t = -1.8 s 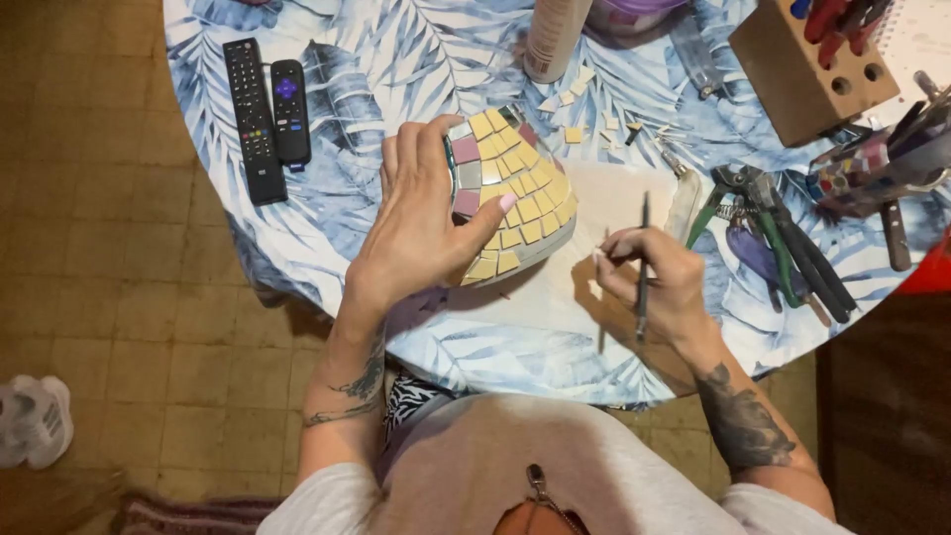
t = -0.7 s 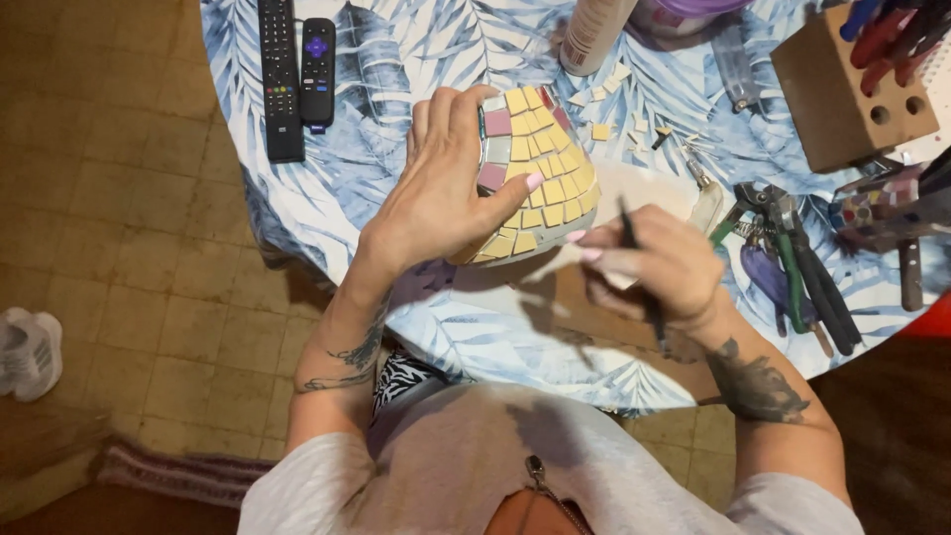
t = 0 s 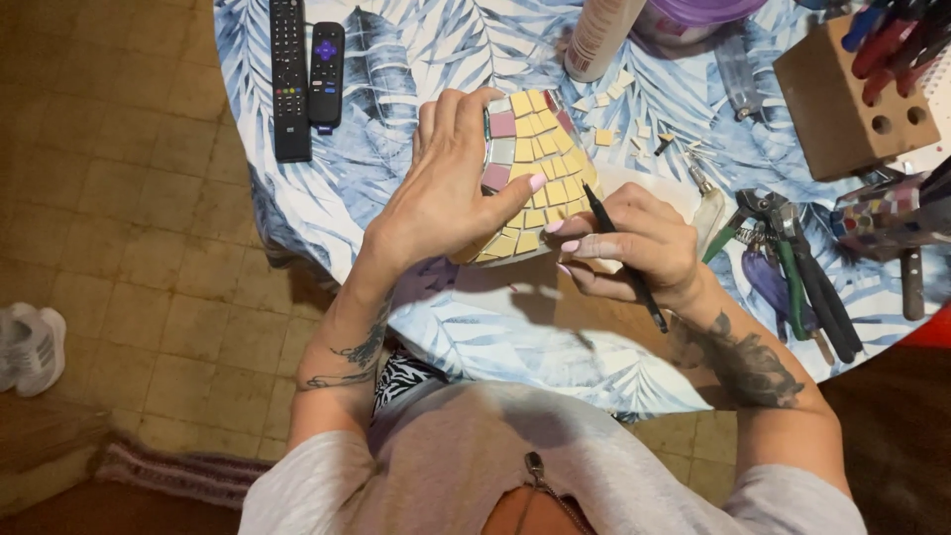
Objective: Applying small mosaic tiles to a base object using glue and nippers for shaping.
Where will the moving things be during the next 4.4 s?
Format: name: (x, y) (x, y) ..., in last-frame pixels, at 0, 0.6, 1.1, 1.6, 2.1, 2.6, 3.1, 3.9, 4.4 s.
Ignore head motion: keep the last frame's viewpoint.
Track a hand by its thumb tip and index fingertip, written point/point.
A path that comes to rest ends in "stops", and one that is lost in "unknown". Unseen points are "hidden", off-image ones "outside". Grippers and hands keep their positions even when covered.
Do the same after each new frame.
black pen: (624, 259) (624, 253) (610, 242) (615, 241) (618, 239) (622, 239) (619, 241) (610, 242) (610, 244)
left hand: (534, 180)/(502, 100) (533, 183)/(505, 99) (522, 200)/(502, 100) (527, 199)/(503, 101) (530, 200)/(509, 101) (533, 211)/(508, 100) (531, 210)/(511, 102) (531, 205)/(509, 101) (534, 221)/(508, 100)
right hand: (563, 259)/(568, 243) (562, 258)/(562, 243) (551, 243)/(548, 230) (554, 250)/(561, 229) stops

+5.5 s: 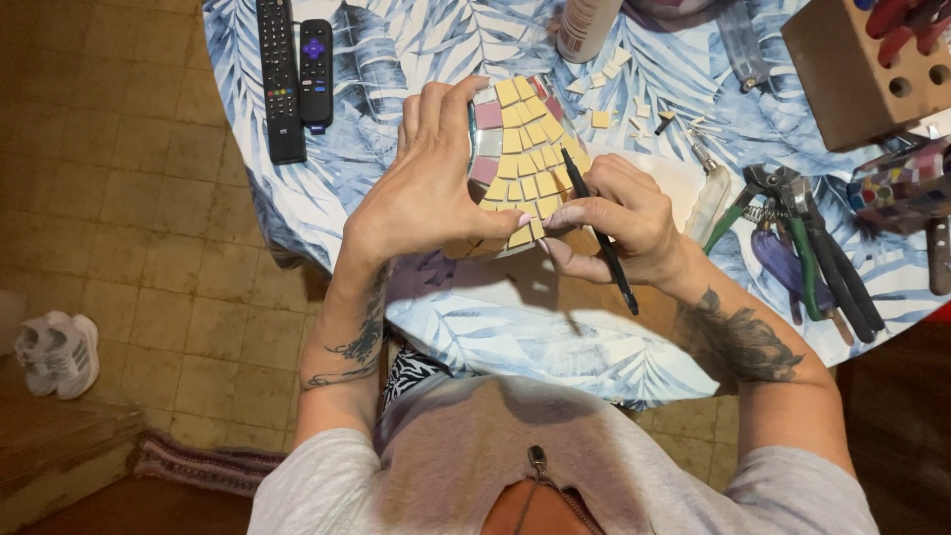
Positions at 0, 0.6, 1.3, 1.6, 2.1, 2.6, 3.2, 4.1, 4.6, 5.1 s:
black pen: (600, 230) (598, 232) (600, 233) (603, 233) (601, 233) (732, 118) (664, 116) (608, 124) stops
left hand: (522, 220)/(488, 87) (515, 161)/(488, 85) (494, 154)/(485, 86) (499, 155)/(484, 86) (498, 157)/(484, 84) (491, 159)/(480, 90) (485, 160)/(479, 91) (478, 157)/(474, 88) (477, 159)/(474, 86) (478, 150)/(476, 85)
right hand: (543, 237)/(553, 220) (544, 236)/(551, 221) (547, 241)/(556, 219) (548, 240)/(556, 222) (547, 239)/(555, 221) (711, 173)/(714, 136) (654, 124)/(701, 135) (519, 242)/(530, 209) (518, 246)/(526, 213) (541, 227)/(547, 212)

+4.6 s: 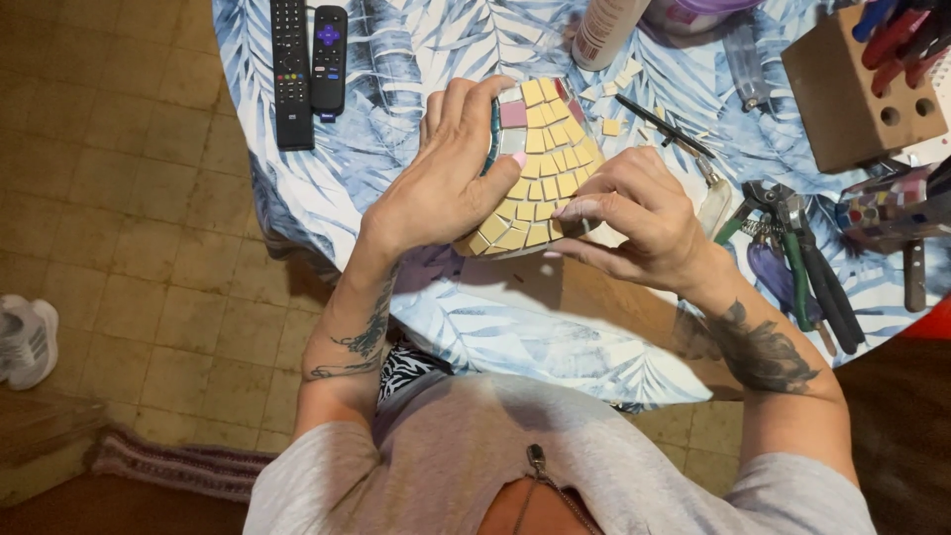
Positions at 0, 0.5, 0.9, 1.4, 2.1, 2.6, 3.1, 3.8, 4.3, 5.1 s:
small black remote with purple pad: (328, 59) (328, 59) (328, 59) (328, 59) (333, 51) (441, 108) (427, 159) (431, 162) (424, 170) (424, 170)
small yellow tile: (556, 229) (566, 221) (596, 180) (548, 74) (543, 91) (547, 96) (538, 91) (537, 85) (550, 80) (598, 125)
left hand: (512, 157)/(511, 85) (515, 147)/(511, 84) (508, 121)/(497, 61) (525, 136)/(516, 70) (356, 94)/(320, 64) (424, 144)/(407, 80) (416, 179)/(438, 87) (451, 187)/(460, 104) (407, 175)/(430, 76) (588, 138)/(594, 102)
right hand: (548, 245)/(559, 212) (571, 227)/(577, 213) (607, 180)/(608, 172) (561, 58)/(566, 71) (564, 82)/(565, 91) (566, 89)/(567, 93) (555, 82)/(558, 89) (551, 73)/(554, 80) (568, 70)/(571, 72) (598, 142)/(633, 117)

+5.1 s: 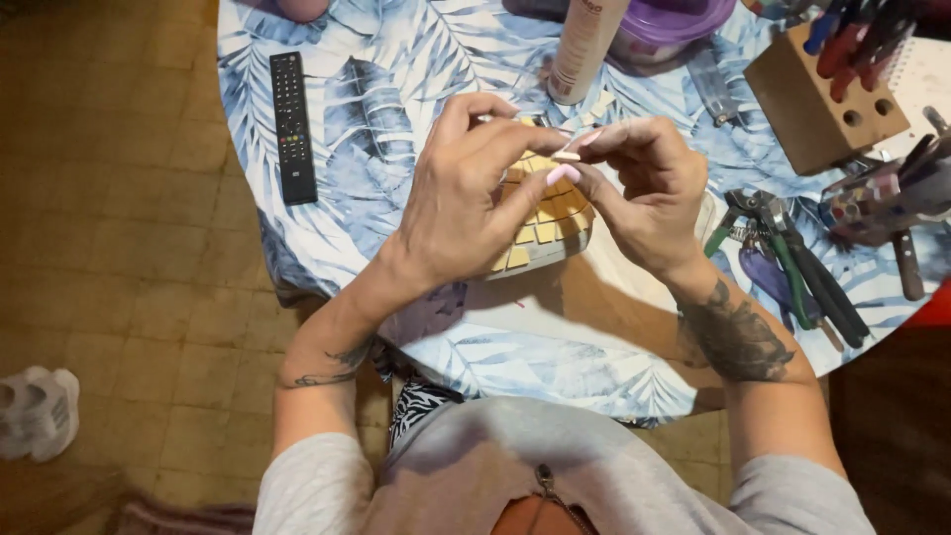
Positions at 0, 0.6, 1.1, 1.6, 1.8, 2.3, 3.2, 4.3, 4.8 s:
white glue bottle: (587, 43) (587, 43) (587, 43) (593, 12) (594, 7) (621, 21) (831, 59) (813, 55) (837, 55)
small yellow tile: (566, 156) (599, 212) (587, 197) (562, 204) (558, 207) (528, 192) (573, 185) (586, 186) (591, 188)
left hand: (557, 168)/(558, 137) (595, 232)/(588, 188) (574, 201)/(574, 180) (553, 211)/(547, 189) (547, 210)/(544, 191) (529, 207)/(522, 181) (570, 193)/(566, 176) (571, 194)/(578, 172) (580, 196)/(582, 176)
right hand: (569, 170)/(597, 146) (605, 228)/(604, 214) (693, 11)/(582, 80) (623, 5)/(556, 5) (617, 7)/(557, 8) (652, 6)/(604, 18) (744, 156)/(940, 10) (697, 149)/(885, 42) (699, 136)/(828, 28)

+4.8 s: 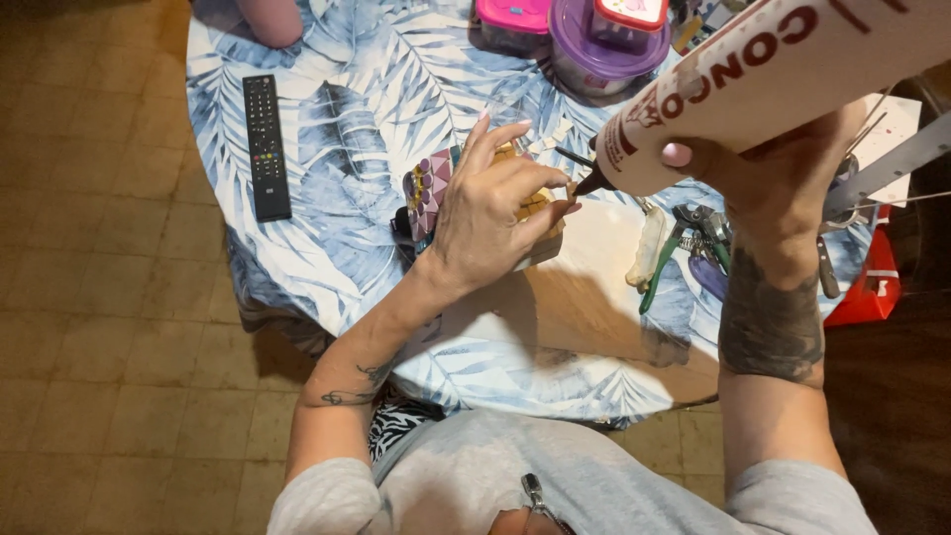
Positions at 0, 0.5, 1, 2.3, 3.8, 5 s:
white glue bottle: (765, 74) (786, 68) (814, 88) (857, 92) (638, 98) (638, 98)
small yellow tile: (571, 192) (574, 193) (577, 197) (590, 210) (580, 207) (581, 205)
left hand: (561, 199)/(563, 181) (581, 202)/(568, 182) (572, 203)/(574, 185) (586, 217)/(587, 200) (581, 219)/(574, 203) (577, 202)/(575, 210)
right hand: (662, 142)/(756, 55) (661, 144)/(735, 66) (666, 153)/(725, 100) (689, 153)/(748, 108) (648, 188)/(656, 188) (583, 197)/(594, 206)

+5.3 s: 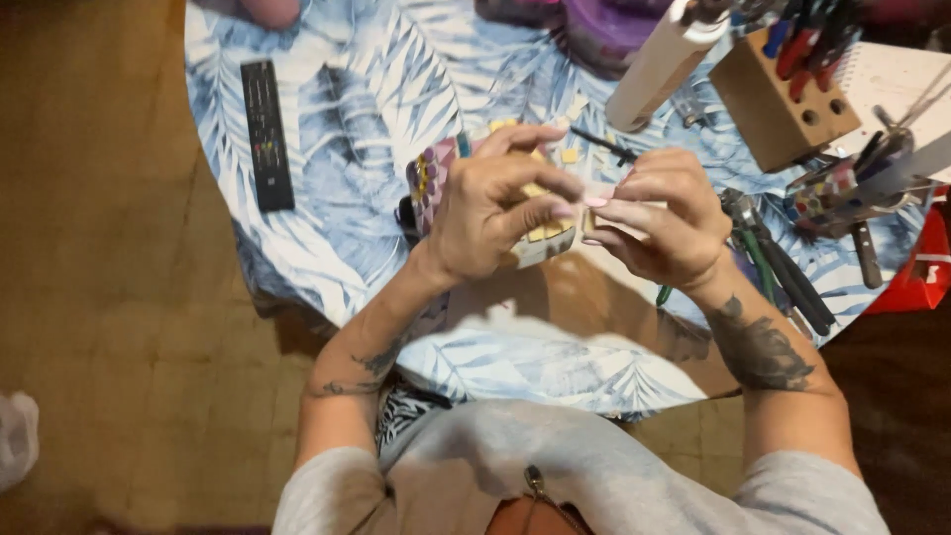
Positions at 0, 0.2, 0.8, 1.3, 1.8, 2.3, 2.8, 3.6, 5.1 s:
small yellow tile: (588, 217) (562, 242) (525, 249) stops
left hand: (579, 207)/(579, 192) (492, 196)/(561, 146) (486, 187)/(554, 136) (497, 187)/(557, 138) (502, 187)/(561, 139) stops
right hand: (586, 227)/(595, 208) (561, 249)/(564, 225) (524, 250)/(529, 235) (526, 256)/(527, 241) (528, 254)/(526, 241) (565, 277)/(576, 243) (532, 322)/(531, 245) (554, 305)/(559, 241) (533, 295)/(534, 250)

